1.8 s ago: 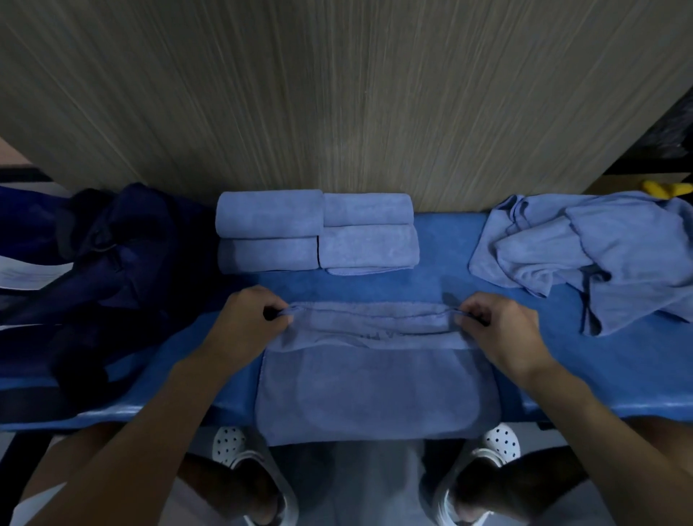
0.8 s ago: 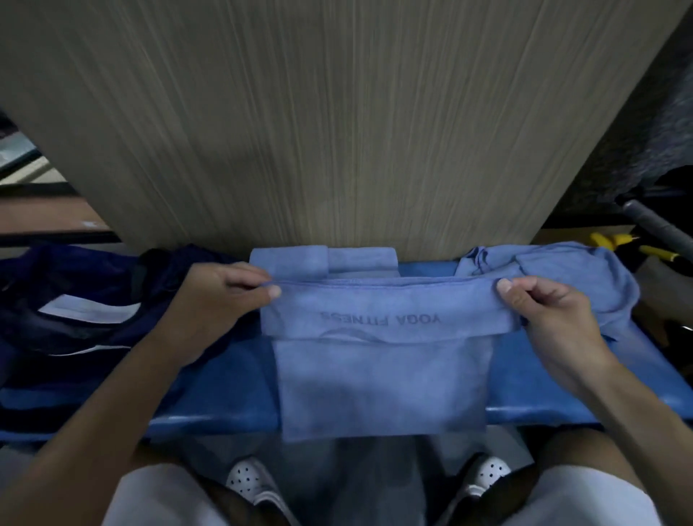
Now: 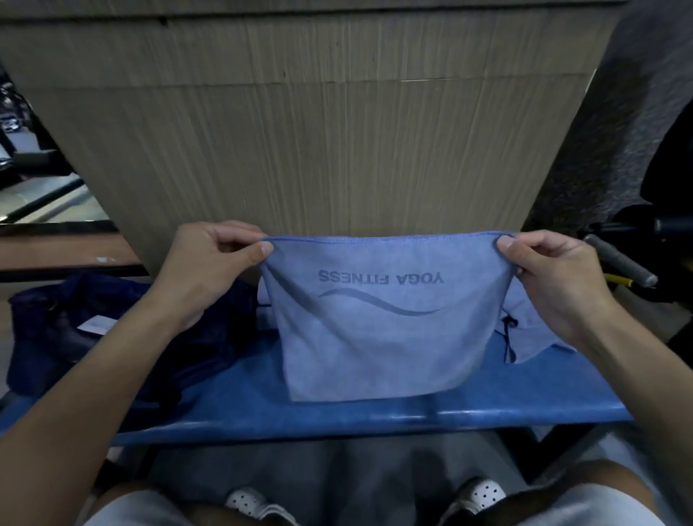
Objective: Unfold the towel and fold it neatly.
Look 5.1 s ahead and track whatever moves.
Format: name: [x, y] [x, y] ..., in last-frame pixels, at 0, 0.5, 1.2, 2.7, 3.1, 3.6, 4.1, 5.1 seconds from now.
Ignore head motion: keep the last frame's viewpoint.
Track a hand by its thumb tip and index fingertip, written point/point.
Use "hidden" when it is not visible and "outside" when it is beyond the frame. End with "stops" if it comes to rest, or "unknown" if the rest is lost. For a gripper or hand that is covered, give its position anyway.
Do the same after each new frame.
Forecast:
blue Yoga Fitness towel: [384, 317] [381, 298] [388, 305] [385, 285] [384, 305] [385, 298] [381, 313] [377, 403]
left hand: [268, 246]/[275, 238] [264, 241]/[270, 229] [268, 228]/[273, 218] [269, 221]/[274, 221] [270, 227]/[276, 224] [271, 241]/[280, 230] [281, 238]/[283, 239] [285, 436]/[285, 438]
right hand: [506, 239]/[504, 247] [510, 233]/[508, 233] [510, 212]/[524, 221] [509, 228]/[502, 225] [510, 229]/[509, 230] [511, 239]/[508, 240] [498, 231]/[496, 238] [478, 436]/[481, 441]

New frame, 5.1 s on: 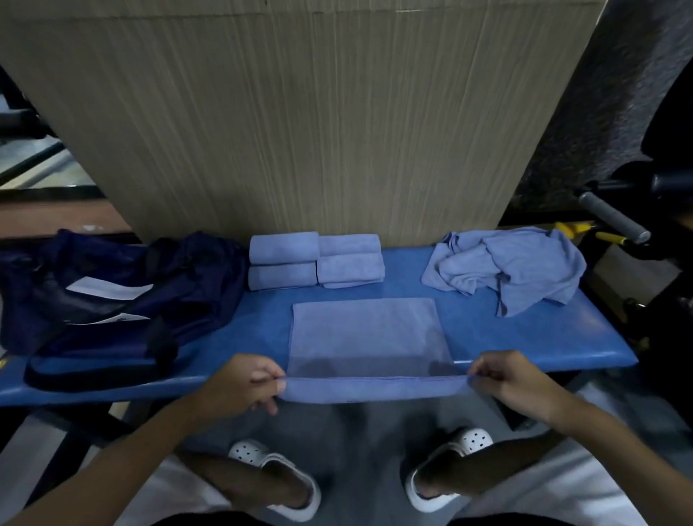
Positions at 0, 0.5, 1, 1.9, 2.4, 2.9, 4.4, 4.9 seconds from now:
blue Yoga Fitness towel: [371, 352] [369, 333] [368, 331] [371, 325] [366, 324] [367, 329] [366, 320] [364, 320]
left hand: [282, 384]/[282, 386] [295, 305]/[292, 316] [296, 300]/[296, 308] [323, 310]/[328, 302] [343, 324]/[344, 299] [315, 299]/[313, 300] [352, 321]/[352, 298] [339, 316]/[336, 293]
right hand: [468, 381]/[470, 385] [438, 300]/[435, 303] [432, 296]/[428, 299] [430, 292]/[431, 295] [390, 318]/[393, 305] [408, 298]/[409, 297] [381, 324]/[385, 305] [388, 314]/[393, 298]

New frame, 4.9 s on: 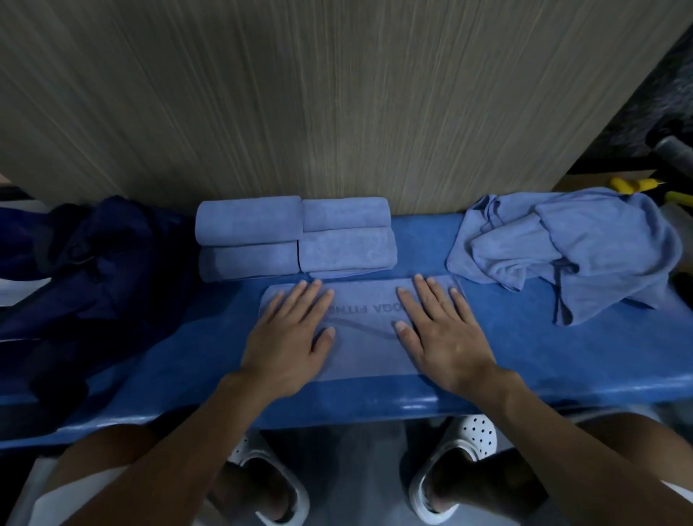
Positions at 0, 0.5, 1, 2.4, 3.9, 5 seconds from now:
blue Yoga Fitness towel: [366, 329] [363, 330] [359, 331] [354, 372] [359, 368] [359, 379]
left hand: [330, 327]/[327, 288] [343, 331]/[339, 293] [319, 336]/[303, 293] [315, 318]/[304, 312] [309, 301]/[315, 297] [325, 336]/[306, 338]
right hand: [400, 323]/[406, 293] [371, 329]/[378, 306] [403, 341]/[411, 316] [366, 333]/[356, 293] [397, 305]/[394, 302] [391, 317]/[409, 331]

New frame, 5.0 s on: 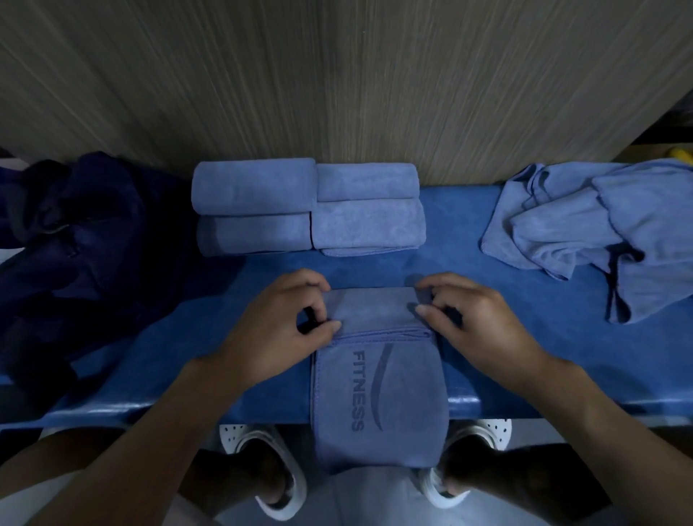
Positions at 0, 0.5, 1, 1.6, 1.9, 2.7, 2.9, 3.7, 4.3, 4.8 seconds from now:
blue Yoga Fitness towel: [379, 374] [379, 372] [386, 346] [387, 366] [388, 365] [386, 324] [387, 332] [388, 208] [372, 175] [370, 183]
left hand: [341, 323]/[319, 325] [343, 328]/[334, 297] [328, 290]/[342, 263] [359, 334]/[342, 328] [360, 352]/[352, 299] [353, 321]/[358, 319] [357, 348]/[357, 309] [352, 204]/[330, 159] [304, 205]/[300, 157] [319, 185]/[323, 157]
right hand: [418, 305]/[437, 320] [409, 335]/[416, 304] [428, 292]/[417, 270] [420, 329]/[428, 320] [426, 348]/[418, 285] [420, 324]/[423, 310] [428, 338]/[432, 312] [428, 199]/[439, 199] [405, 157]/[407, 165] [378, 190]/[392, 156]

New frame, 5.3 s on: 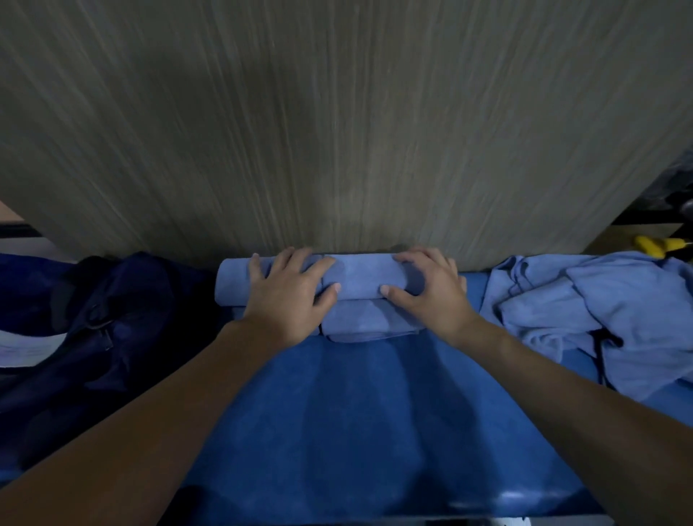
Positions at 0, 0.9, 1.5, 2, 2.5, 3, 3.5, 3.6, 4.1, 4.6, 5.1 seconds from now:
blue Yoga Fitness towel: [617, 314] [635, 308] [617, 347] [563, 363] [565, 362] [563, 354] [564, 357] [561, 362] [524, 351] [445, 300] [416, 321]
left hand: [335, 282]/[331, 261] [595, 308]/[578, 328] [506, 337]/[517, 350] [563, 317]/[549, 325] [600, 300]/[606, 313] [556, 279]/[566, 291] [530, 228]/[542, 247] [523, 212]/[528, 233] [325, 121]/[332, 149] [139, 100]/[145, 74] [152, 113]/[155, 35]
right hand: [382, 284]/[393, 257] [625, 329]/[629, 340] [576, 393]/[573, 411] [676, 374]/[671, 384] [687, 377]/[683, 394] [688, 375]/[685, 374] outside outside outside outside outside

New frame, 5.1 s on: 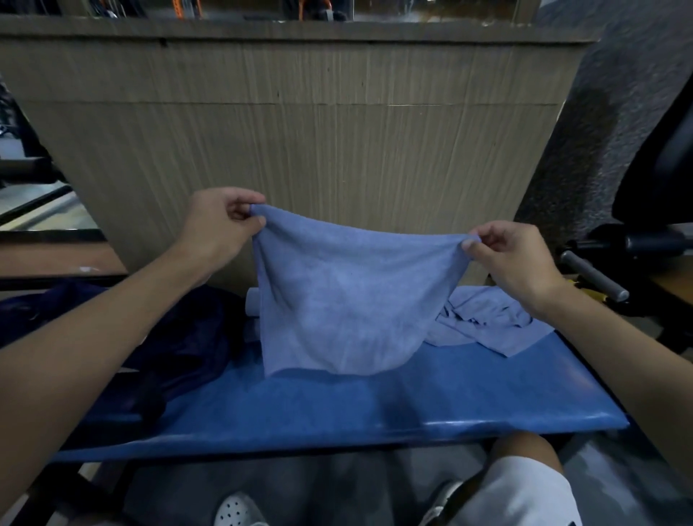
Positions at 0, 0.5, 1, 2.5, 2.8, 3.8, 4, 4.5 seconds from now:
blue Yoga Fitness towel: [352, 295] [356, 288] [363, 304] [340, 396] [338, 402] [338, 409] [337, 406] [341, 412]
left hand: [258, 217]/[261, 194] [253, 211]/[260, 208] [267, 231]/[271, 238] [261, 397]/[259, 405] [279, 401]/[261, 419] [291, 373]/[286, 360] [287, 374]/[286, 372] [285, 385]/[293, 381]
right hand: [464, 240]/[464, 244] [477, 232]/[477, 240] [477, 233]/[476, 248] [431, 395]/[430, 400] [409, 391]/[411, 402] [395, 370]/[402, 371] [398, 368]/[399, 368] [409, 384]/[400, 375]

